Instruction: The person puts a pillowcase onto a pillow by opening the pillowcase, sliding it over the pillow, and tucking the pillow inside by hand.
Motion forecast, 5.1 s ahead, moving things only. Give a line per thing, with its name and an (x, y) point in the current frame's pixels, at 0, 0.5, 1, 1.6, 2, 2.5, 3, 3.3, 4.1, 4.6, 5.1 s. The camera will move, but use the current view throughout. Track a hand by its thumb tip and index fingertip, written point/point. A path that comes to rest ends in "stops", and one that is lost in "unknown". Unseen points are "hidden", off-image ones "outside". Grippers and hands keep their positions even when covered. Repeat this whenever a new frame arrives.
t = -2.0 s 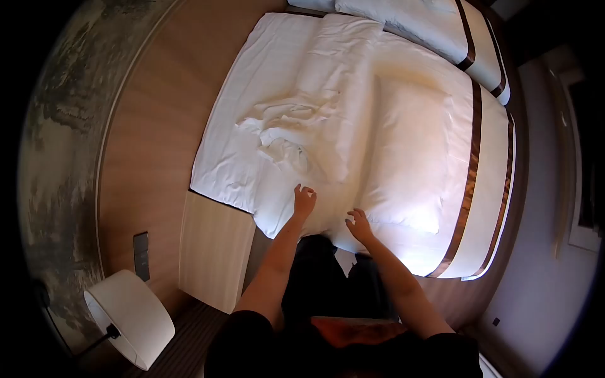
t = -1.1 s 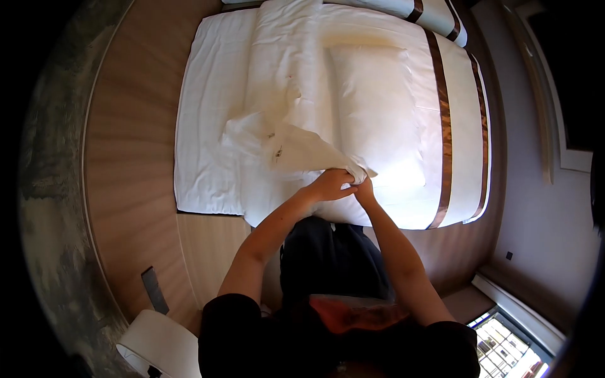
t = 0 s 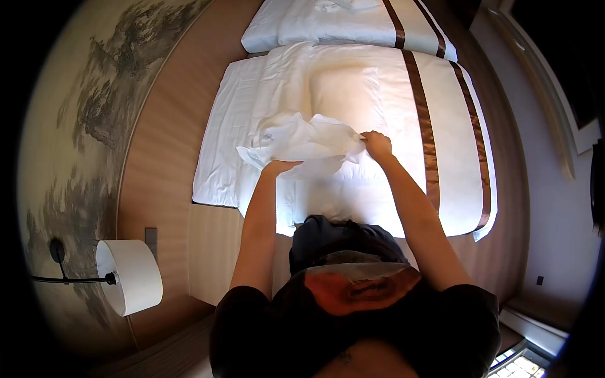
white pillowcase: (304, 140) (300, 165) (262, 120) (269, 119) (271, 122) (268, 110) (281, 133) (296, 124) (303, 152) (322, 173) (334, 173)
left hand: (298, 145)/(290, 138) (263, 141)/(253, 133) (285, 153)/(277, 148) (299, 156)/(288, 161) (300, 162)/(297, 164) (292, 121)/(295, 121) (281, 122)/(288, 125) (287, 117)/(287, 116) (333, 188)/(336, 187) (311, 169)/(322, 165) (346, 148)/(348, 142)
right hand: (365, 141)/(362, 136) (337, 155)/(333, 152) (326, 162)/(334, 150) (332, 173)/(337, 171) (326, 179)/(329, 179) (303, 162)/(322, 151) (331, 141)/(329, 138) (356, 108)/(351, 104) (337, 157)/(330, 149) (354, 172)/(341, 173) (345, 161)/(346, 150)

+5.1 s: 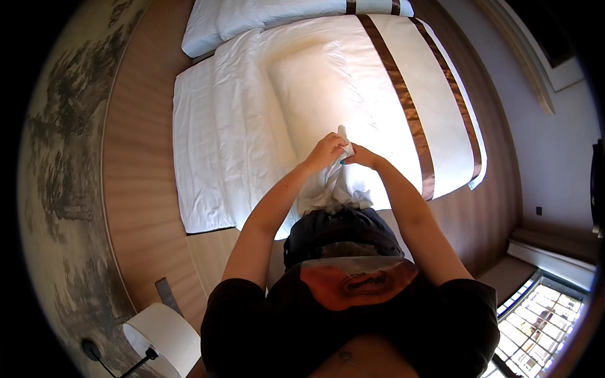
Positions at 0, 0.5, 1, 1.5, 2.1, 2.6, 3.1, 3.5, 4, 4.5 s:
white pillowcase: (336, 180) (344, 175) (341, 186) (341, 175) (329, 164) (329, 162) (324, 125) (325, 150) (331, 155) (301, 43)
left hand: (341, 151)/(342, 143) (330, 189)/(330, 176) (325, 194)/(323, 180) (328, 190)/(324, 180) (305, 169)/(300, 161) (310, 154)/(309, 147) (301, 102)/(303, 95) (308, 158)/(304, 147) (297, 149)/(298, 145) (278, 41)/(277, 31)
right hand: (343, 163)/(338, 149) (354, 142)/(353, 144) (373, 180)/(375, 178) (350, 169)/(349, 160) (350, 162)/(351, 141) (354, 145)/(346, 129) (352, 108)/(349, 102) (357, 162)/(348, 146) (360, 142)/(361, 139) (349, 34)/(348, 25)

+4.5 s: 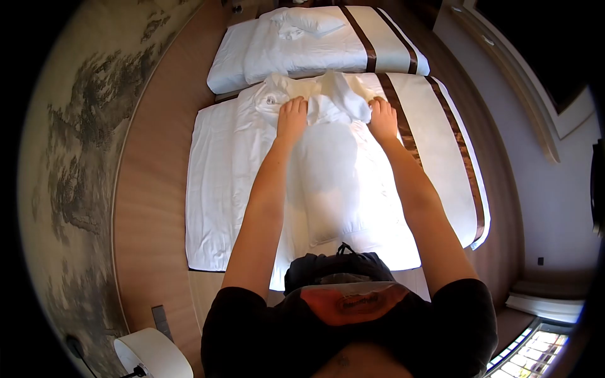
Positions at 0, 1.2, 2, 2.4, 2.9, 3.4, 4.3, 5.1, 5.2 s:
white pillowcase: (326, 118) (343, 163) (345, 176) (339, 176) (339, 180) (336, 169) (340, 204) (342, 247) (342, 242)
left hand: (304, 113)/(305, 102) (331, 220)/(331, 220) (334, 246)/(334, 241) (329, 248)/(327, 245) (328, 240)/(326, 242) (310, 172)/(305, 174) (304, 207)/(304, 210) (305, 249)/(303, 247) (315, 234)/(315, 230)
right hand: (371, 112)/(371, 103) (389, 212)/(391, 212) (400, 223)/(396, 225) (383, 230)/(382, 230) (383, 227)/(389, 219) (376, 165)/(375, 166) (382, 209)/(382, 207) (387, 251)/(384, 254) (377, 238)/(373, 235)

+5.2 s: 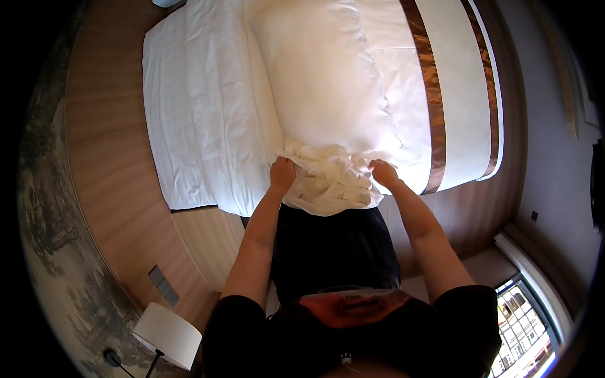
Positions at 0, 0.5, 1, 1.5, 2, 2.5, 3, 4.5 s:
white pillowcase: (329, 178) (326, 183) (306, 193) (302, 192) (273, 217) (256, 245) (280, 200) (345, 188)
white pillow: (326, 76) (326, 76) (318, 86) (306, 85) (298, 121) (295, 148) (330, 136) (308, 131)
left hand: (293, 168)/(292, 163) (296, 197)/(293, 189) (281, 208)/(276, 209) (282, 190)/(281, 185) (253, 187)/(252, 184) (244, 197)/(230, 198) (231, 120)/(220, 122) (365, 137)/(360, 119)
right hand: (375, 171)/(370, 167) (351, 200)/(347, 192) (319, 149)/(324, 153) (309, 149)/(310, 148) (301, 180)/(300, 179) (264, 204)/(259, 196) (310, 204)/(318, 188) (384, 172)/(391, 159)

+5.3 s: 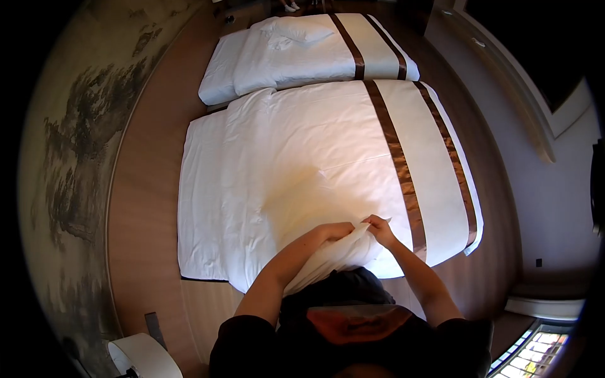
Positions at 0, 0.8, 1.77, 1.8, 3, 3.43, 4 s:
white pillowcase: (331, 255) (313, 259) (303, 262) (303, 261) (314, 257) (320, 257) (330, 255)
white pillow: (307, 215) (299, 225) (290, 227) (290, 227) (295, 224) (302, 218) (311, 214)
left hand: (359, 238)/(358, 240) (271, 285)/(273, 285) (272, 273)/(274, 277) (280, 276)/(281, 278) (262, 251)/(259, 248) (356, 249)/(351, 231) (342, 234)/(341, 237)
right hand: (366, 226)/(364, 222) (352, 236)/(352, 234) (274, 251)/(277, 249) (273, 249)/(277, 248) (324, 245)/(325, 239) (359, 237)/(358, 236) (350, 230)/(347, 227)

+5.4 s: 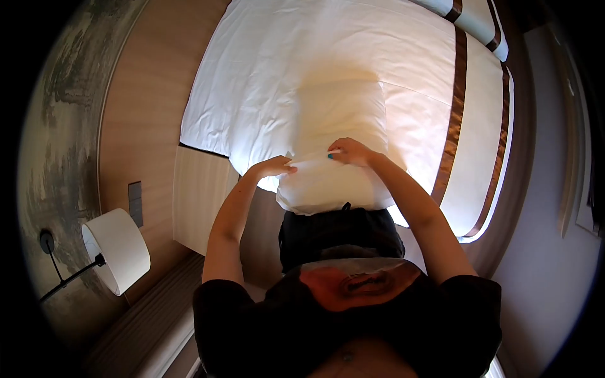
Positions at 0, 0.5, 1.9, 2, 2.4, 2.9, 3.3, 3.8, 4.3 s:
white pillowcase: (333, 181) (325, 180) (348, 148) (352, 145) (353, 142) (365, 148) (373, 142) (365, 145) (366, 150)
white pillow: (340, 128) (331, 129) (358, 130) (363, 128) (362, 128) (390, 134) (387, 136) (381, 138) (379, 142)
left hand: (296, 172)/(297, 167) (288, 172)/(289, 177) (343, 167)/(346, 161) (348, 163)/(347, 155) (352, 140)/(347, 139) (362, 110)/(358, 114) (365, 105)/(361, 110) (381, 118)/(378, 110) (350, 131)/(344, 134)
right hand: (333, 157)/(332, 150) (286, 174)/(297, 166) (348, 99)/(361, 100) (353, 95)/(367, 97) (369, 95)/(374, 92) (384, 113)/(381, 88) (415, 103)/(409, 94) (396, 99)/(392, 98) (401, 109)/(395, 99)

